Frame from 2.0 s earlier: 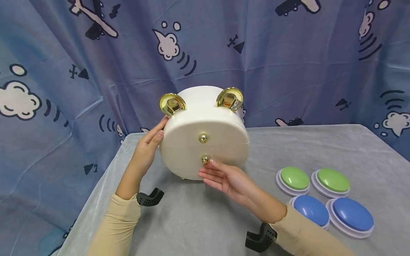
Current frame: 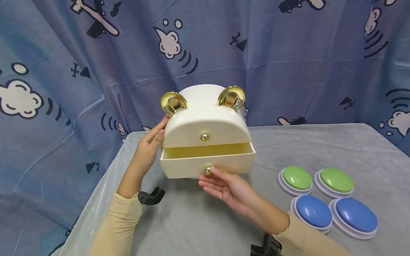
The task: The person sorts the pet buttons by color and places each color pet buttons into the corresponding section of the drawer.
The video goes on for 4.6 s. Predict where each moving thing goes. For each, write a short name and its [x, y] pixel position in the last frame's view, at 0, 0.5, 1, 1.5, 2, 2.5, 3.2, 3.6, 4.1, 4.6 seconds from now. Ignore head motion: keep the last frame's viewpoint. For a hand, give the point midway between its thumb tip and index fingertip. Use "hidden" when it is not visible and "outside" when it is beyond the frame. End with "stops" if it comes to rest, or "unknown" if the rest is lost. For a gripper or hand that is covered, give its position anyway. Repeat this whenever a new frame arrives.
cream middle drawer with gold knob: [208, 165] [208, 172] [208, 177] [209, 179] [209, 185] [210, 192] [210, 199] [211, 202] [210, 207] [209, 209]
right hand: [216, 170] [215, 179] [216, 185] [217, 187] [216, 194] [218, 201] [218, 209] [217, 213] [216, 217] [216, 220]

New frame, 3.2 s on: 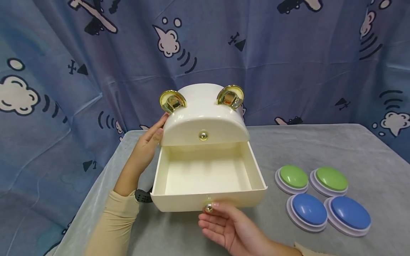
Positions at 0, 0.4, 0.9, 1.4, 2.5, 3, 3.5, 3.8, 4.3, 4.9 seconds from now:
cream middle drawer with gold knob: [209, 197] [209, 201] [208, 205] [208, 207] [208, 208] stops
right hand: [217, 207] [216, 211] [215, 215] [214, 218] [214, 221] [218, 241] unknown

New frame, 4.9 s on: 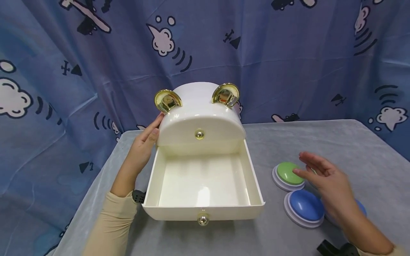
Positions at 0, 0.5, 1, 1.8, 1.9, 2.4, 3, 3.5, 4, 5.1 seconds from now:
green pet button: [289, 175] [289, 175] [289, 175] [290, 176] [290, 175] [289, 175] [290, 165] [274, 144] [237, 146] [180, 172]
right hand: [303, 157] [300, 164] [300, 167] [297, 171] [296, 171] [295, 172] [295, 160] [281, 138] [244, 142] [185, 170]

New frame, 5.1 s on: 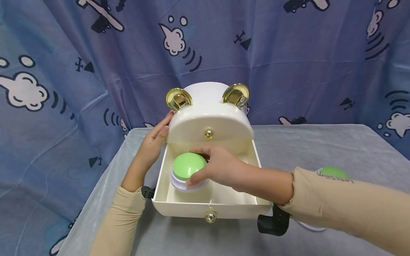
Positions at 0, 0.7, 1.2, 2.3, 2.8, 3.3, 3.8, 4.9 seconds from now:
green pet button: [189, 170] [184, 175] [185, 181] stops
green pet button: [333, 174] [333, 174] [333, 174] [333, 174] [333, 174] [333, 174] [333, 174] [341, 180]
right hand: [194, 168] [190, 174] [191, 177] [273, 148] [316, 145] [345, 153] [351, 164] [343, 173]

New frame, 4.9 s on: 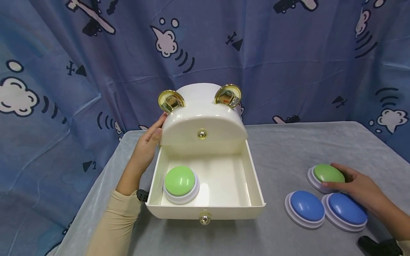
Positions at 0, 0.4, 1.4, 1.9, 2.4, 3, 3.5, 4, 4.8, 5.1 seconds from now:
green pet button: [327, 177] [327, 177] [287, 146] [250, 150] [222, 162] [215, 168] [214, 172] stops
right hand: [336, 170] [335, 171] [291, 142] [254, 147] [227, 160] [219, 170] [219, 173] [222, 173] [232, 245] [223, 249]

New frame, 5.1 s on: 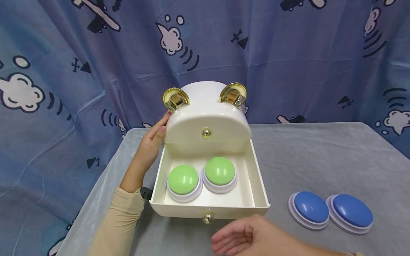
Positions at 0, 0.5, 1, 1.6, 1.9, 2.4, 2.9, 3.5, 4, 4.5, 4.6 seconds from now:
cream middle drawer with gold knob: [209, 208] [209, 208] [208, 207] [211, 203] [214, 187] [211, 179] [210, 173] [208, 167] [208, 163] [207, 156] [207, 155]
right hand: [227, 248] [219, 240] [215, 222] [216, 213] [218, 198] [213, 188] [214, 182] [212, 175] [212, 170] [211, 162] [211, 161]

